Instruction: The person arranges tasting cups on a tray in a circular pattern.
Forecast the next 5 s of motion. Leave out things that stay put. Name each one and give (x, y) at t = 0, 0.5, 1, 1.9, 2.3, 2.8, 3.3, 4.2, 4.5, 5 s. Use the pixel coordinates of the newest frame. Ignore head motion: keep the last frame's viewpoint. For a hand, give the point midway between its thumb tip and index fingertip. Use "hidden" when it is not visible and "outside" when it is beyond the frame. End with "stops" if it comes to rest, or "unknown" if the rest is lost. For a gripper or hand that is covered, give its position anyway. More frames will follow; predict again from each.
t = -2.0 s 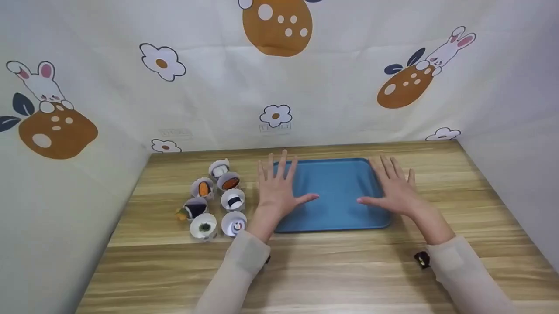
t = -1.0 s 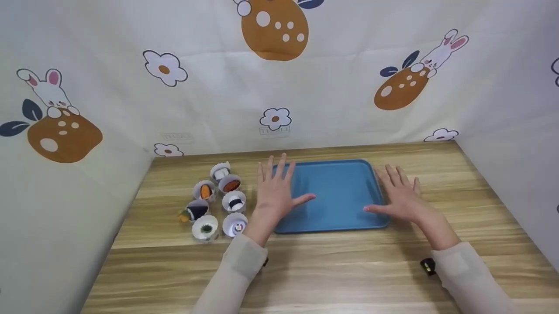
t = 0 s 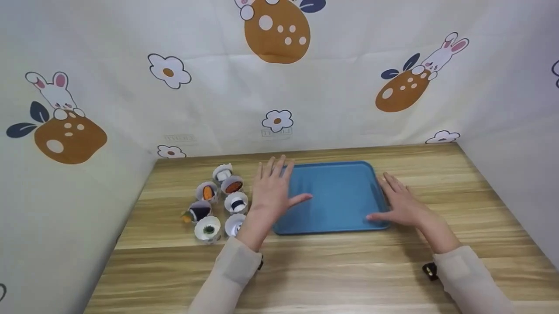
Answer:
left hand: (299, 180) (299, 181) (295, 180) (278, 184) (267, 185) (248, 191) (231, 200) (210, 217) (204, 223) (198, 232)

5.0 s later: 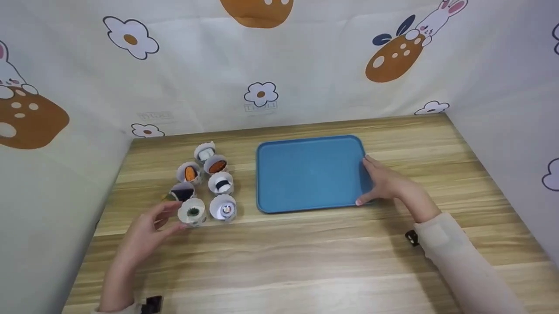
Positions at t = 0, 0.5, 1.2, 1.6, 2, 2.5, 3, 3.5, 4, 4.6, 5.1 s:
white paper cup with green-topped sushi: (192, 212) (192, 212) (192, 212) (198, 211) (199, 211) (198, 211) (188, 208) (190, 205) (198, 197) (212, 185) (227, 179)
left hand: (181, 216) (176, 217) (185, 218) (192, 217) (195, 215) (196, 213) (184, 211) (186, 206) (195, 200) (210, 188) (223, 182)

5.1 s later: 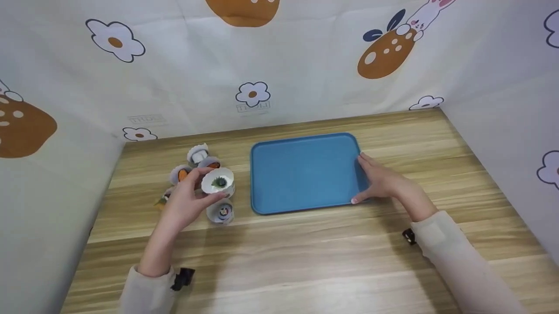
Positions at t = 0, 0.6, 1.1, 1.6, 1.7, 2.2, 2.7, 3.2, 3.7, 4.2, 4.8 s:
white paper cup with green-topped sushi: (218, 182) (238, 177) (252, 173) (270, 167) (273, 166) (284, 155) (297, 146) (307, 137) stops
left hand: (216, 185) (235, 179) (250, 175) (268, 169) (272, 168) (283, 157) (296, 148) (304, 140) stops

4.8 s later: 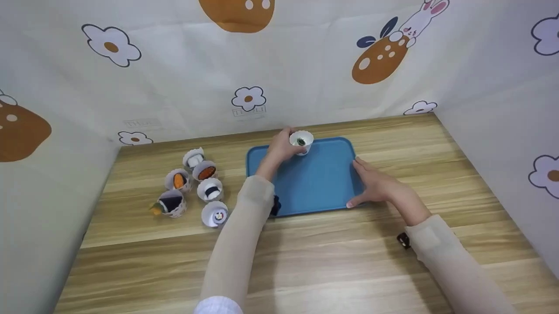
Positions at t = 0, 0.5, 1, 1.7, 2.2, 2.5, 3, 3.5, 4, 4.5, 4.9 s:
left hand: (298, 143) (298, 146) (297, 146) (296, 145) (298, 142) (300, 140) (307, 138) (313, 141) (316, 143) (317, 147) (313, 150)

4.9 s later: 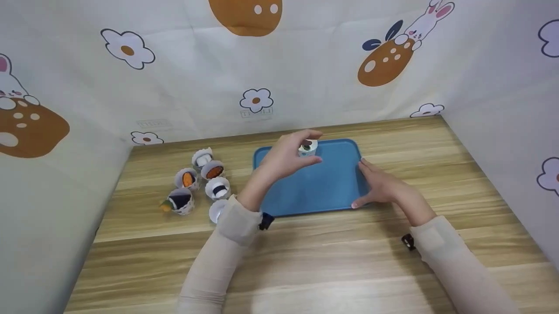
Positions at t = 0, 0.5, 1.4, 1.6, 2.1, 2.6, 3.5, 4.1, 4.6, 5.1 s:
left hand: (319, 150) (313, 154) (301, 161) (297, 161) (288, 164) (276, 168) (256, 175) (243, 182) (233, 190) (224, 202)

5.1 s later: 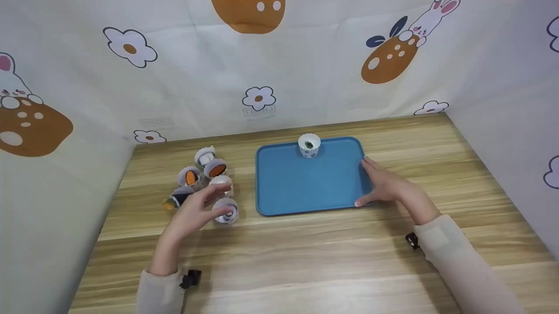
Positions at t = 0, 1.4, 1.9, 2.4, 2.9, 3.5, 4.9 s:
white paper cup with smiley-face sushi: (225, 212) (230, 214) (231, 215) (230, 216) (230, 215) (231, 213) (250, 204)
left hand: (227, 200) (226, 215) (230, 216) (231, 217) (231, 216) (232, 214) (250, 208)

